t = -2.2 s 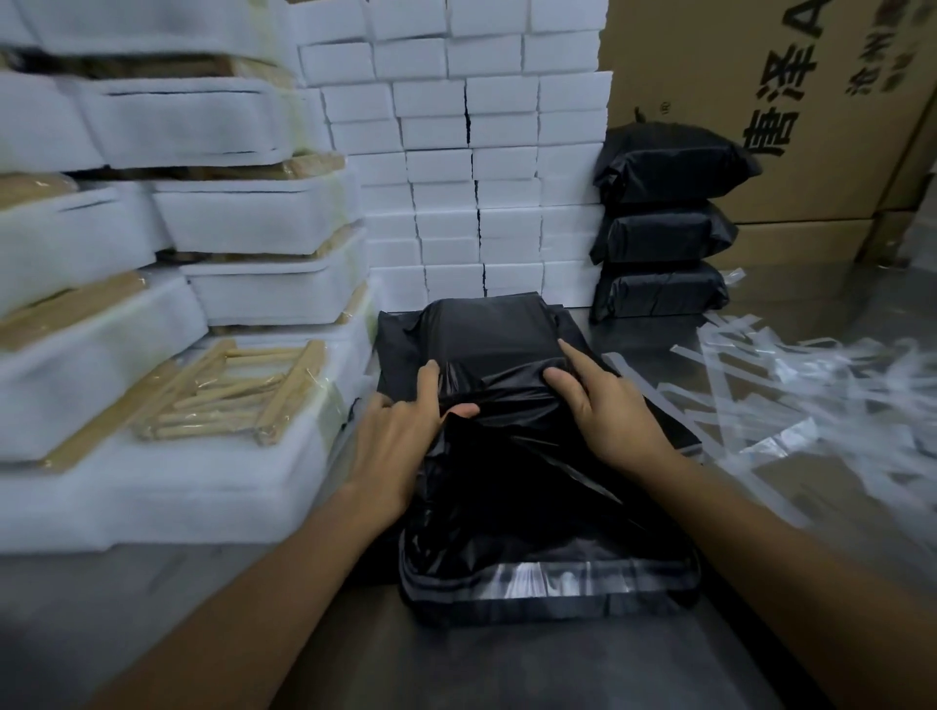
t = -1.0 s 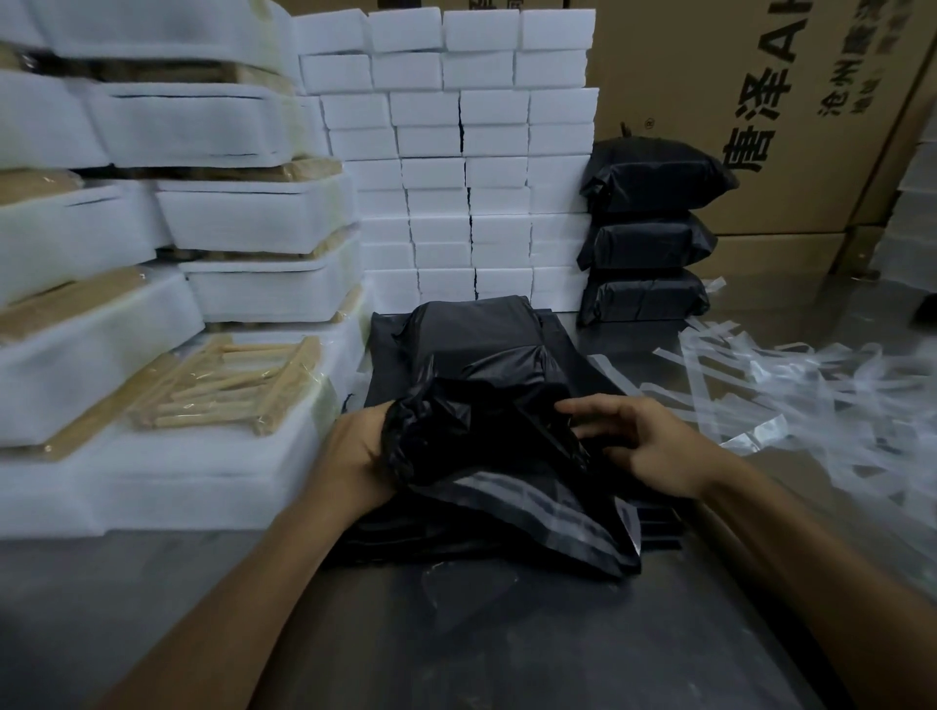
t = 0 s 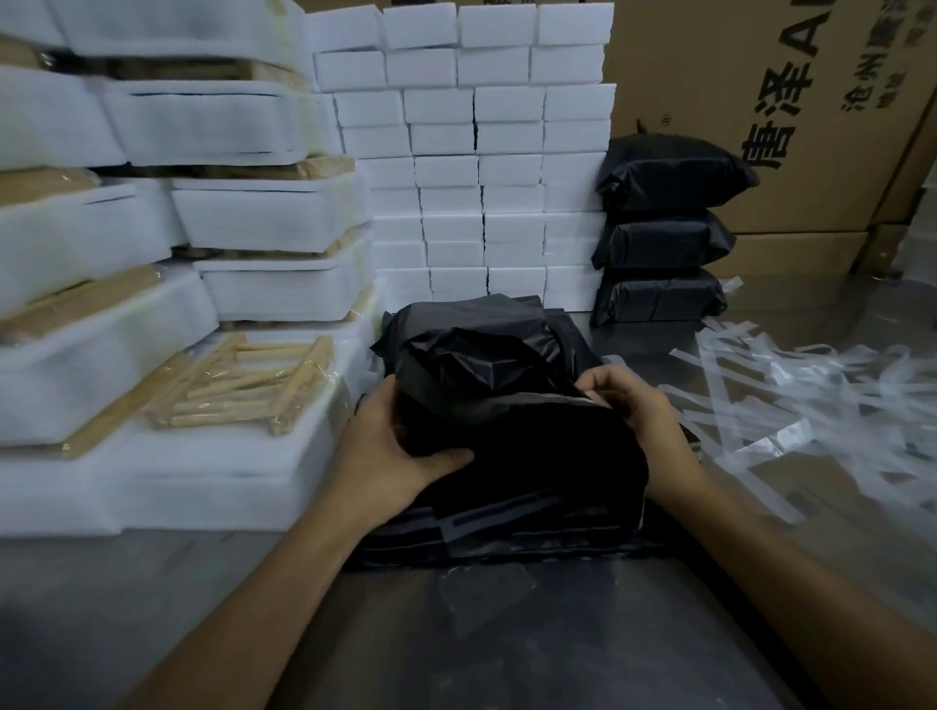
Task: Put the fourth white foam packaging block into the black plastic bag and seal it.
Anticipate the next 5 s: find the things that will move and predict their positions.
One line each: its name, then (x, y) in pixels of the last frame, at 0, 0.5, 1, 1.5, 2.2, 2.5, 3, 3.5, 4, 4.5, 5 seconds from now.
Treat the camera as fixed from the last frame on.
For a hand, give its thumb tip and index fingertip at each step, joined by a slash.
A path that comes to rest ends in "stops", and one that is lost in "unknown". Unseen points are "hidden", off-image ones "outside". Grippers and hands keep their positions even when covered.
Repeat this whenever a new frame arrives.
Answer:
black plastic mailer bag with foam block inside: (501, 398) (485, 395) (486, 385) (498, 395) (503, 401) (508, 405) (512, 411) (514, 406) (514, 416) (553, 414) (508, 412)
translucent adhesive liner strip: (542, 400) (463, 453) (478, 418) hidden hidden hidden (512, 357) (514, 379) (603, 367) (582, 387) (501, 340)
left hand: (458, 439)/(442, 389) (381, 441)/(368, 418) (384, 400)/(405, 385) (406, 409)/(400, 366) (360, 334)/(341, 383) (355, 343)/(359, 355) (378, 365)/(356, 351) (398, 405)/(394, 351) (382, 395)/(387, 336) (376, 380)/(378, 327) (377, 383)/(381, 357)
right hand: (584, 397)/(573, 399) (565, 423)/(561, 352) (570, 409)/(553, 361) (599, 351)/(597, 383) (659, 311)/(652, 362) (667, 313)/(654, 347) (640, 343)/(640, 321) (653, 374)/(643, 356) (448, 366)/(450, 349) (387, 375)/(386, 362) (523, 265)/(508, 276)

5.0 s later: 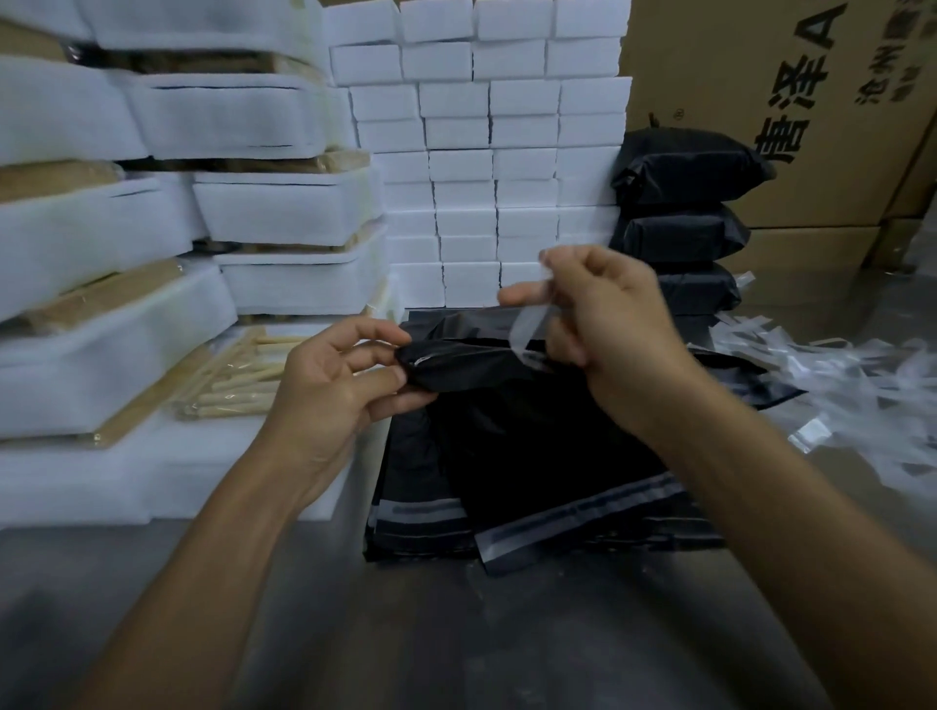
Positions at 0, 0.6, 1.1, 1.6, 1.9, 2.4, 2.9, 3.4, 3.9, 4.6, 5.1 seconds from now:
black plastic mailer bag with foam block inside: (534, 403) (548, 390) (544, 387) (545, 396) (542, 398) (546, 392) (542, 391) (524, 391) (518, 386) (529, 381) (543, 381)
translucent adhesive liner strip: (527, 331) (667, 298) hidden hidden hidden hidden hidden hidden hidden hidden hidden
left hand: (403, 374)/(409, 348) (395, 374)/(403, 348) (393, 375)/(394, 349) (384, 388)/(395, 347) (393, 389)/(397, 342) (510, 447)/(474, 388) (434, 385)/(450, 383) (398, 324)/(404, 326) (377, 343)/(389, 360) (426, 395)/(416, 407) (518, 321)/(524, 323)
right hand: (550, 256)/(535, 267) (692, 278)/(656, 270) (698, 331)/(675, 290) (666, 441)/(644, 426) (670, 472)/(623, 432) (635, 392)/(622, 377) (606, 354)/(613, 351) (615, 303)/(591, 311) (607, 315)/(585, 340) (603, 361)/(640, 398) (612, 305)/(604, 313)

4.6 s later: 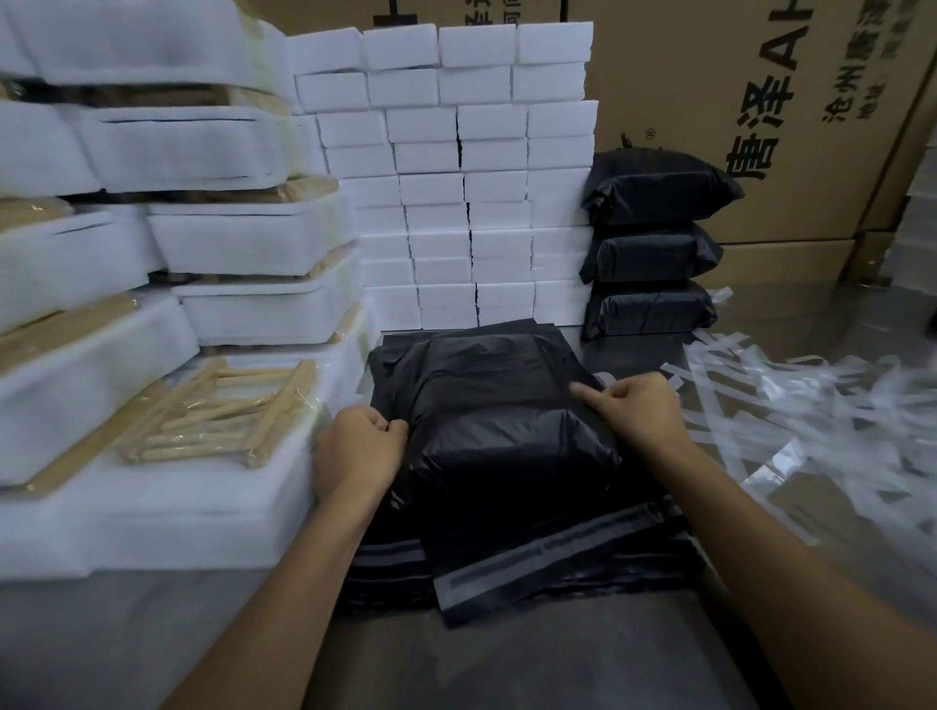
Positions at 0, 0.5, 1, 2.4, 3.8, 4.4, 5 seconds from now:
black plastic mailer bag with foam block inside: (498, 410) (507, 412) (494, 416) (495, 418) (597, 375) (718, 143) (665, 115)
left hand: (393, 426)/(379, 441) (478, 353)/(487, 353) (486, 383)/(478, 352) (502, 468)/(482, 454) (537, 505)/(502, 444) (530, 449)/(506, 415) (545, 451)/(523, 425)
right hand: (574, 387)/(611, 426) (577, 332)/(571, 339) (492, 376)/(489, 357) (514, 514)/(531, 430) (643, 373)/(600, 373) (760, 141)/(726, 147) (665, 103)/(672, 142)

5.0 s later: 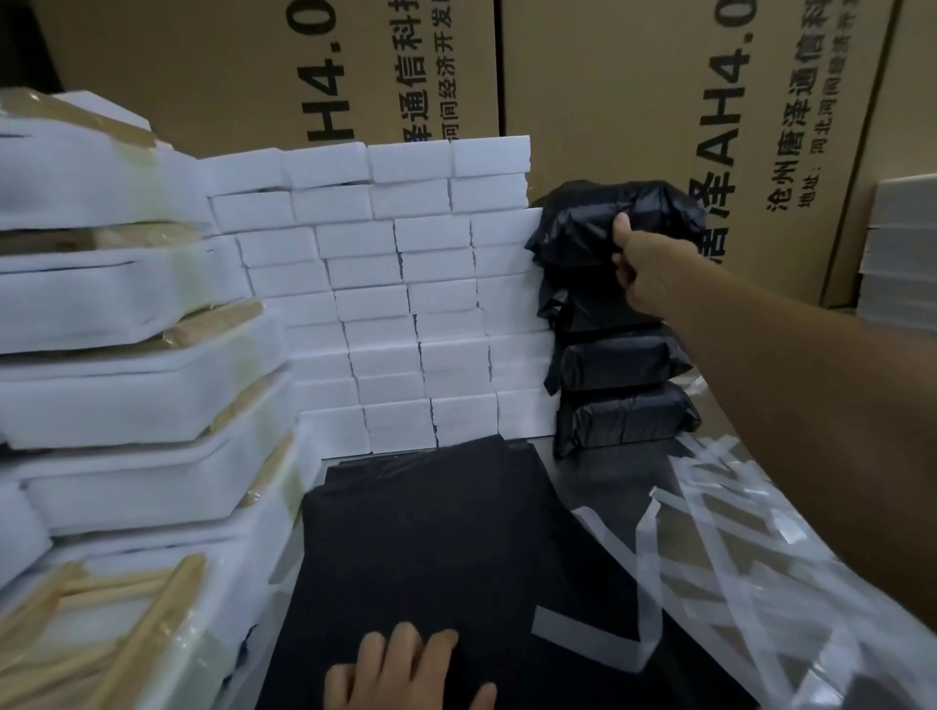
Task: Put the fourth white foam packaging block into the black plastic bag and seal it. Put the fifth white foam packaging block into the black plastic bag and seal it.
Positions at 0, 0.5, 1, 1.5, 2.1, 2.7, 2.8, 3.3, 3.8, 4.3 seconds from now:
translucent adhesive liner strip: (640, 649) (640, 649) (640, 649) (570, 658) outside (526, 701) (540, 682) (566, 655) (553, 672) hidden
white foam block with wooden stand: (103, 644) (103, 644) (103, 644) (103, 644) (103, 644) (141, 645) (143, 647) (163, 677) (268, 505) (464, 555)
black plastic mailer bag: (468, 586) (468, 586) (475, 639) (445, 670) outside stops
left hand: (517, 673)/(488, 615) outside (496, 680)/(470, 640) (359, 666)/(319, 654) (212, 666)/(113, 613) (124, 638)/outside (128, 640)/outside outside/(19, 687) (113, 539)/(92, 535) (371, 583)/(321, 584)
right hand: (613, 211)/(626, 246) (603, 249)/(614, 228) (515, 505)/(519, 487) (552, 667)/(572, 633) outside/(516, 703) (554, 659)/(566, 654) (588, 641)/(600, 618) (608, 626)/(616, 597) (577, 647)/(607, 652) (551, 632)/(503, 565)

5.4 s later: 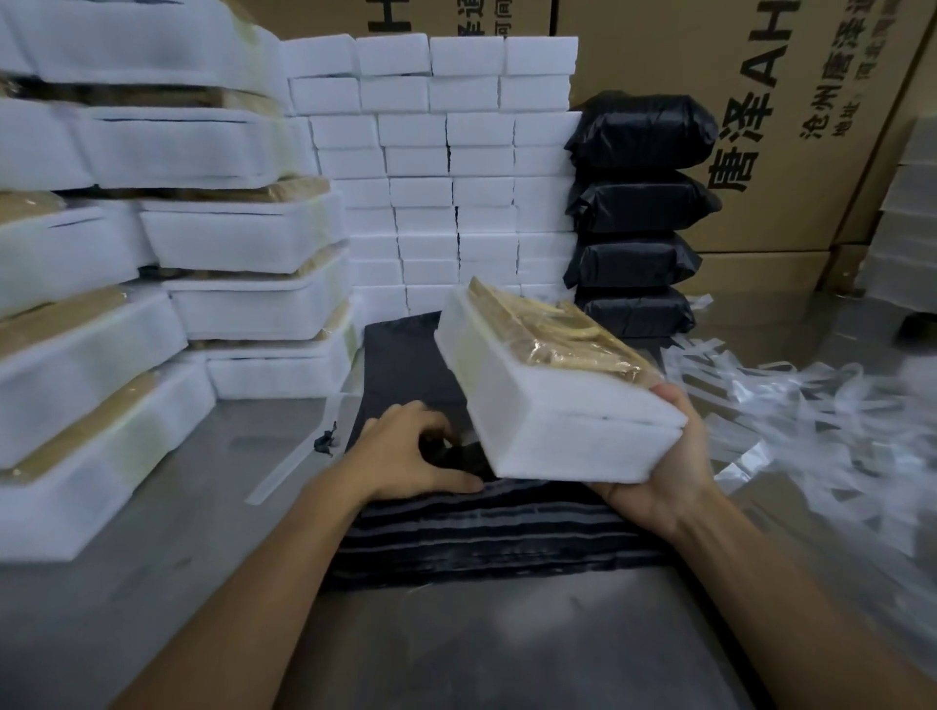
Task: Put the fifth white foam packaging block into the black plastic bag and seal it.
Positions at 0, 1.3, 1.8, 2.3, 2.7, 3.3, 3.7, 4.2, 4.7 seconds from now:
white foam block with wooden stand: (553, 388) hidden (563, 463) (551, 487) (544, 456) (524, 469) (523, 480) (502, 455) (496, 447)
black plastic mailer bag: (417, 388) hidden (430, 353) (459, 347) (461, 342) (478, 353) (470, 373) (454, 377) (452, 373)

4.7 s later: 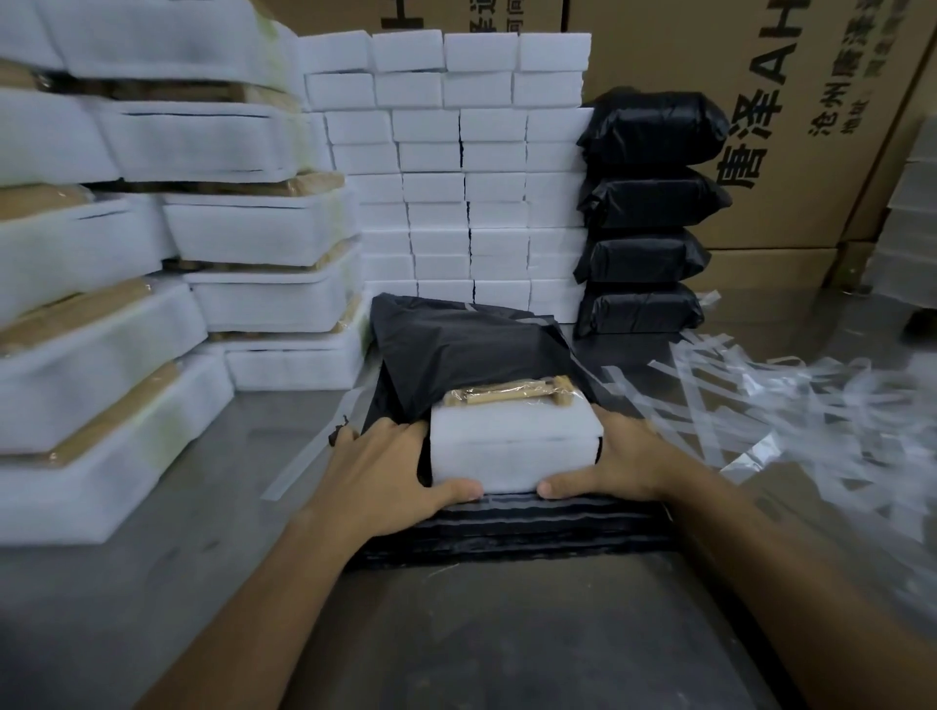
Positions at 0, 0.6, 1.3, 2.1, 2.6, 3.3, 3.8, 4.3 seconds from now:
white foam block with wooden stand: (514, 436) (489, 413) hidden hidden hidden hidden hidden hidden
black plastic mailer bag: (471, 363) (474, 362) (452, 380) (467, 393) (477, 412) (461, 398) (467, 409) (475, 447)
left hand: (484, 485)/(445, 430) (429, 448)/(398, 464) (412, 466)/(448, 451) (458, 459)/(456, 443) (374, 437)/(402, 429) (393, 436)/(398, 448) (403, 456)/(420, 401) (413, 399)/(377, 416)
right hand: (539, 487)/(545, 417) (536, 424)/(579, 392) (469, 402)/(525, 350) (504, 460)/(522, 474) (588, 471)/(568, 474) (465, 417)/(525, 351) (540, 441)/(522, 361) (556, 379)/(557, 429)

